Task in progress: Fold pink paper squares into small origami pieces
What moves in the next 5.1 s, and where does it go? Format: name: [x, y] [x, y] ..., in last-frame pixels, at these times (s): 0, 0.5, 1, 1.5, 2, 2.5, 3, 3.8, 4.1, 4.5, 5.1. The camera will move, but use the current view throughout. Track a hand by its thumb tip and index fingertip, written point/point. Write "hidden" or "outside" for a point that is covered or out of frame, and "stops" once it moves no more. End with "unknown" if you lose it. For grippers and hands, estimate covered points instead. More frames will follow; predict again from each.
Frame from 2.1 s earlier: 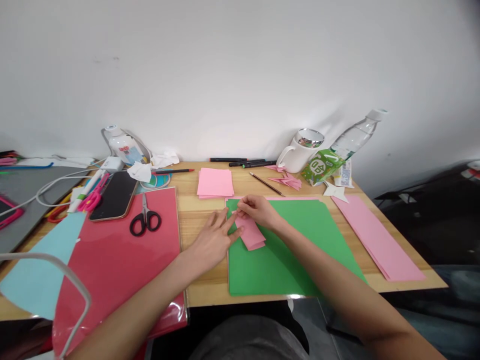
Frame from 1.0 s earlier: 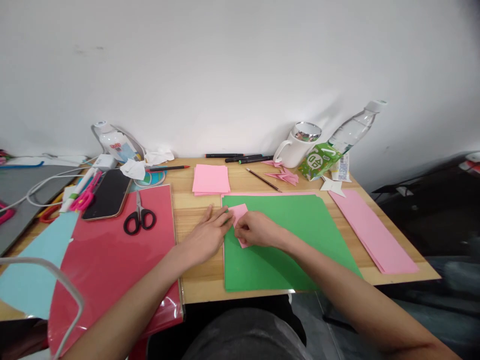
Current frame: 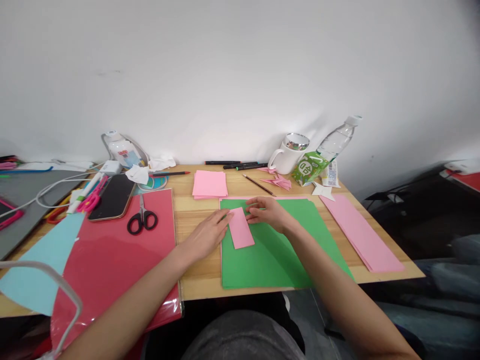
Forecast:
pink origami paper square: [241, 228] [241, 229] [240, 225] [238, 221] stops
left hand: [226, 228]/[237, 216] [231, 228]/[238, 206] [229, 230]/[233, 232] [238, 241]/[240, 241] [240, 241]/[246, 234] [243, 253]/[247, 237] [249, 261]/[250, 242] [254, 270]/[249, 241] [254, 269]/[249, 239] [254, 268]/[251, 240] [253, 268]/[252, 245]
right hand: [245, 211]/[247, 205] [236, 214]/[230, 209] [238, 209]/[237, 207] [245, 231]/[240, 226] [240, 233]/[245, 228] [243, 233]/[240, 219] [244, 219]/[239, 220] stops

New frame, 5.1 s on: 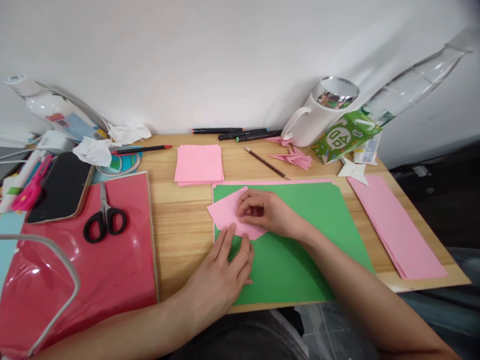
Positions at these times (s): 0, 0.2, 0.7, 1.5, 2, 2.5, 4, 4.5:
left hand: [253, 279]/[253, 248] [253, 279]/[253, 248] [255, 279]/[252, 248] [254, 282]/[250, 247] [254, 282]/[250, 248] [253, 290]/[251, 249] [235, 262]/[232, 245] [225, 247]/[216, 235]
right hand: [240, 219]/[240, 220] [240, 219]/[240, 220] [240, 219]/[240, 220] [240, 222]/[240, 221] [238, 220]/[240, 221] [238, 220]/[241, 224] [253, 238]/[241, 233] [251, 239]/[232, 235]

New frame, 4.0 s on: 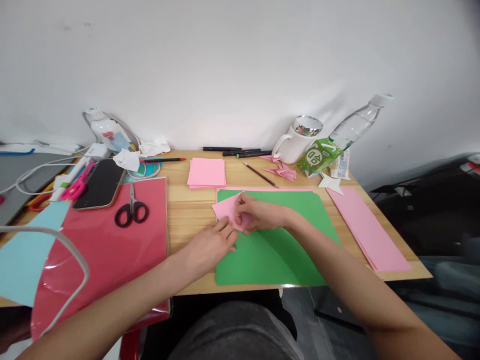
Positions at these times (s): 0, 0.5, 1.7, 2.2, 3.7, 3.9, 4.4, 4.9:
pink origami paper square: [234, 212] [234, 212] [241, 215] [241, 218] [241, 216] [242, 215] [239, 210] [238, 210]
left hand: [233, 251]/[232, 236] [225, 237]/[218, 228] [227, 241]/[237, 237] [231, 242]/[229, 218] [239, 248]/[233, 233] [239, 245]/[232, 231] [233, 230]/[237, 218] [233, 237]/[236, 226]
right hand: [249, 232]/[239, 226] [247, 233]/[232, 228] [236, 201]/[231, 196] [256, 209]/[251, 210] [247, 237]/[237, 223] [247, 236]/[238, 224] [239, 224]/[245, 222] [242, 220]/[243, 218]

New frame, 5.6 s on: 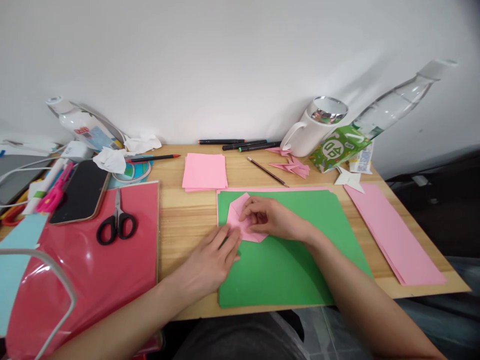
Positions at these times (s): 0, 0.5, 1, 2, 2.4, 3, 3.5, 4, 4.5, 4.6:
left hand: [238, 257]/[241, 237] [244, 271]/[246, 239] [243, 270]/[245, 239] [242, 263]/[241, 240] [239, 258]/[238, 242] [232, 256]/[236, 245] [237, 260]/[241, 242] [236, 256]/[242, 240] [230, 255]/[239, 242] [231, 256]/[240, 241]
right hand: [249, 228]/[242, 223] [246, 228]/[242, 224] [246, 227]/[243, 224] [248, 227]/[243, 227] [250, 227]/[241, 226] [249, 228]/[243, 227] [249, 227]/[244, 228] [248, 228]/[244, 228] [247, 238]/[245, 223] [247, 237]/[246, 218]

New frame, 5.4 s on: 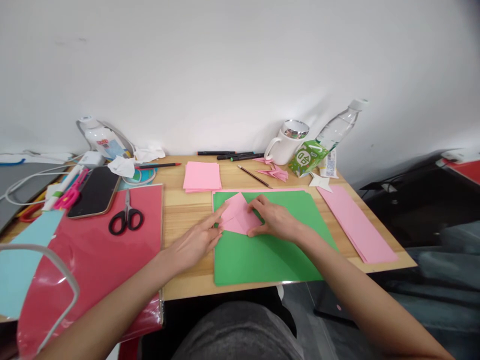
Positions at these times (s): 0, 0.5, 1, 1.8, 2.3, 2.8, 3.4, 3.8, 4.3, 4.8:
pink origami paper square: [239, 215] [241, 213] [242, 225] [236, 235] stops
left hand: [223, 234]/[220, 243] [221, 235]/[226, 229] [221, 234]/[225, 223] [217, 237]/[233, 230] [224, 246]/[227, 244] [228, 233]/[225, 227] [229, 250]/[233, 240] [227, 253]/[232, 243] stops
right hand: [249, 234]/[250, 214] [259, 216]/[252, 215] [259, 224]/[249, 222] [239, 221]/[230, 222] [235, 217]/[230, 218] [228, 224]/[228, 222] [234, 226]/[230, 226] [238, 227]/[230, 224] [236, 249]/[227, 222] [234, 248]/[228, 223]

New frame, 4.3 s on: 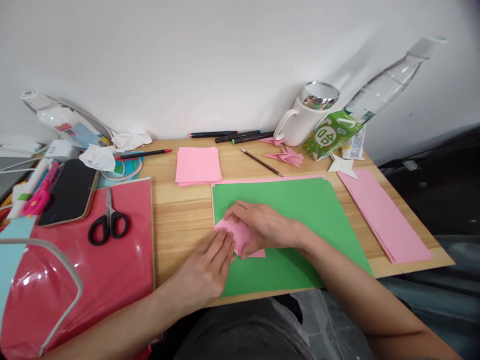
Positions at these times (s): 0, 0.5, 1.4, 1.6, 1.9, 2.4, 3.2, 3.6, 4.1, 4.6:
left hand: [229, 265]/[235, 249] [229, 265]/[235, 248] [229, 263]/[236, 246] [232, 262]/[236, 245] [234, 259]/[235, 244] [227, 249]/[227, 238] [229, 274]/[229, 247] [228, 258]/[229, 244] [229, 250]/[229, 231] [227, 252]/[233, 244]
right hand: [241, 255]/[228, 223] [238, 254]/[229, 224] [236, 236]/[233, 228] [234, 230]/[234, 227] [236, 227]/[233, 231] [236, 234]/[232, 232] [227, 265]/[230, 234] [247, 221]/[239, 225] [259, 259]/[243, 241] [248, 258]/[246, 242]

